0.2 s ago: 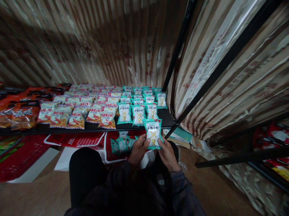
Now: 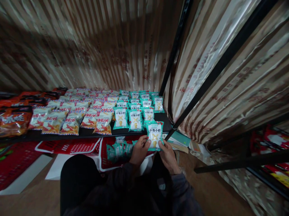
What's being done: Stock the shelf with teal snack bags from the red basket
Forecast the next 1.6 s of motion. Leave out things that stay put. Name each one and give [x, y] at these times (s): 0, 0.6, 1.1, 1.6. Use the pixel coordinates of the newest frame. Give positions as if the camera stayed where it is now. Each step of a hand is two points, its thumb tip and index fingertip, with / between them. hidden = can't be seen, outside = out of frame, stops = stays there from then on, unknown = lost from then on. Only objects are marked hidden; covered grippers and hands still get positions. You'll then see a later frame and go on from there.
teal snack bag: [154, 135] [163, 119] [163, 114] [163, 110]
left hand: [153, 140]/[149, 137] [161, 124]/[158, 120] [159, 119]/[156, 115] [165, 115]/[158, 110]
right hand: [159, 140]/[155, 136] [167, 124]/[168, 119] [166, 119]/[168, 114] [166, 116]/[170, 110]

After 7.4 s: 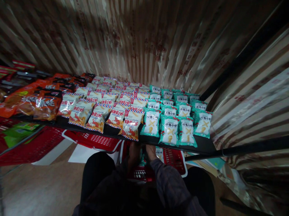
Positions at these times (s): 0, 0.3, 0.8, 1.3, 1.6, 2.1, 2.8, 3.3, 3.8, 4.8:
teal snack bag: hidden hidden [147, 156] [153, 170] [160, 176] [167, 174] [162, 167] [163, 164] [165, 159] [172, 170]
right hand: [143, 139]/[143, 136] [144, 139]/[144, 137] [145, 150]/[146, 147] [159, 168]/[155, 155] [166, 164]/[161, 158] [174, 160]/[170, 157] [174, 169]/[168, 159] [173, 183]/[169, 161] [175, 181]/[172, 160] [172, 198]/[173, 184]

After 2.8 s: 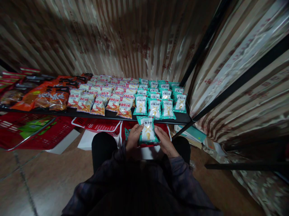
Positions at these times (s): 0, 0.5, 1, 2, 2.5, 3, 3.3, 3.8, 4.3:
teal snack bag: [147, 130] [147, 127] [149, 125] [151, 127] [152, 131] [157, 136] [157, 139] [156, 131] [154, 128]
right hand: [154, 128]/[152, 127] [153, 135]/[153, 127] [155, 134]/[155, 127] [153, 144]/[151, 132] [165, 127]/[164, 121] [165, 123]/[163, 126] [166, 126]/[164, 127] [167, 130]/[162, 127] [161, 138]/[159, 130]

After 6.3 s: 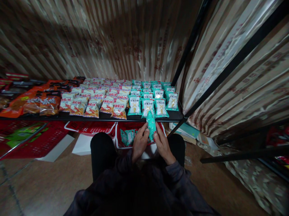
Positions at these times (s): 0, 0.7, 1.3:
teal snack bag: [151, 125] [155, 130] [157, 130]
left hand: [150, 130]/[150, 124] [151, 135]/[153, 128] [156, 131]/[156, 126]
right hand: [154, 134]/[155, 122] [157, 135]/[156, 127] [161, 135]/[158, 128]

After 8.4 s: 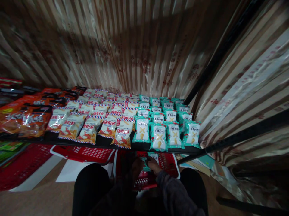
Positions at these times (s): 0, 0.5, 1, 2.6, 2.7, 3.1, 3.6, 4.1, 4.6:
teal snack bag: [146, 163] [147, 165] [150, 181] [158, 174] [157, 175] [157, 169] [155, 169] [155, 174] [161, 178]
right hand: [144, 162]/[143, 161] [148, 163]/[148, 159] [156, 174]/[156, 165] [173, 171]/[165, 167] [172, 172]/[165, 168] [169, 172]/[164, 168] [166, 174]/[162, 173] [172, 174]/[167, 167] [168, 160]/[167, 158]

